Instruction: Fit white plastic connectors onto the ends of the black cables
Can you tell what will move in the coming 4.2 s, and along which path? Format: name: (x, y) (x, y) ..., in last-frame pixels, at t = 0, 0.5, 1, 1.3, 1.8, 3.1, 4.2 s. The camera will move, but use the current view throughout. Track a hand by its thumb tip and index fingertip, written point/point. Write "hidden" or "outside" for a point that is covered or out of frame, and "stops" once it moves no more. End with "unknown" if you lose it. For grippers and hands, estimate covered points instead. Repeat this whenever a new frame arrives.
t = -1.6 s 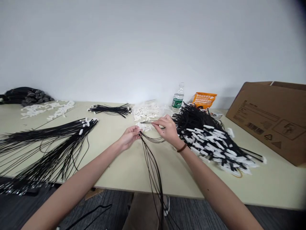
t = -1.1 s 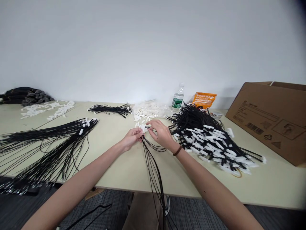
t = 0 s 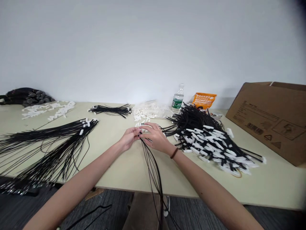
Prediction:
right hand: (145, 138)/(140, 138) (160, 116)/(158, 117) (155, 122)/(155, 125) (151, 127)/(152, 132) (152, 127)/(153, 132) (149, 131)/(145, 131) (149, 128)/(148, 128)

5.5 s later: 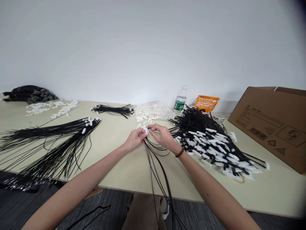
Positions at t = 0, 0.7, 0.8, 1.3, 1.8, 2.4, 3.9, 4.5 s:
bunch of black cables with white connectors: (149, 142) (149, 143) (149, 143) (142, 138) (142, 138) (145, 140) stops
left hand: (150, 133)/(146, 136) (150, 134)/(147, 137) (151, 134)/(147, 137) (140, 125)/(139, 128) (138, 125)/(137, 127) (145, 130)/(143, 131) stops
right hand: (150, 131)/(152, 134) (151, 131)/(154, 133) (151, 131)/(153, 133) (150, 132)/(145, 129) (146, 137)/(143, 136) (146, 137)/(141, 137) (151, 128)/(150, 130) (151, 129)/(151, 131)

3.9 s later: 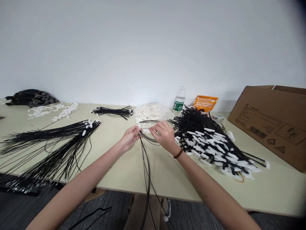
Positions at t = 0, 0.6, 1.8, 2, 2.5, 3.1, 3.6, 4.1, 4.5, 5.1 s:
left hand: (142, 129)/(140, 130) (143, 129)/(141, 131) (146, 131)/(145, 133) (146, 131)/(145, 134) (146, 131)/(146, 134) (144, 130)/(143, 132) stops
right hand: (150, 129)/(150, 131) (150, 130)/(150, 132) (148, 132)/(148, 135) (148, 133)/(148, 135) (148, 132)/(147, 134) (143, 140)/(140, 140) (144, 140)/(140, 140) (144, 139)/(140, 139) (170, 113)/(168, 114) (150, 130)/(150, 133)

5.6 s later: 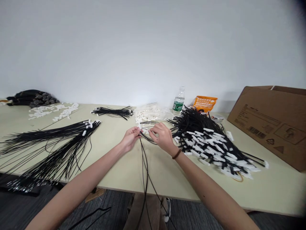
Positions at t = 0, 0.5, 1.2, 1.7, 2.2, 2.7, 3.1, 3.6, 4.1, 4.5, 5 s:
right hand: (150, 131)/(150, 134) (149, 131)/(150, 135) (149, 130)/(148, 133) (149, 131)/(149, 134) (149, 130)/(148, 132) (144, 140)/(140, 140) (144, 138)/(142, 138) (144, 138)/(142, 138) (150, 127)/(148, 127) (166, 116)/(163, 115) (151, 129)/(149, 130)

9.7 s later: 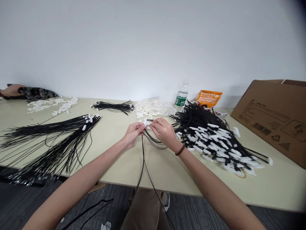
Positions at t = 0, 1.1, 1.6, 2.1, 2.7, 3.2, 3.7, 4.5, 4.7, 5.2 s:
left hand: (148, 125)/(147, 128) (147, 125)/(146, 127) (147, 125)/(147, 128) (148, 126)/(147, 129) (143, 124)/(143, 126) stops
right hand: (151, 126)/(149, 128) (151, 126)/(150, 128) (151, 126)/(150, 129) (151, 126)/(149, 130) (144, 136)/(141, 136) (145, 133)/(141, 134) (169, 110)/(168, 109) (153, 124)/(153, 127) stops

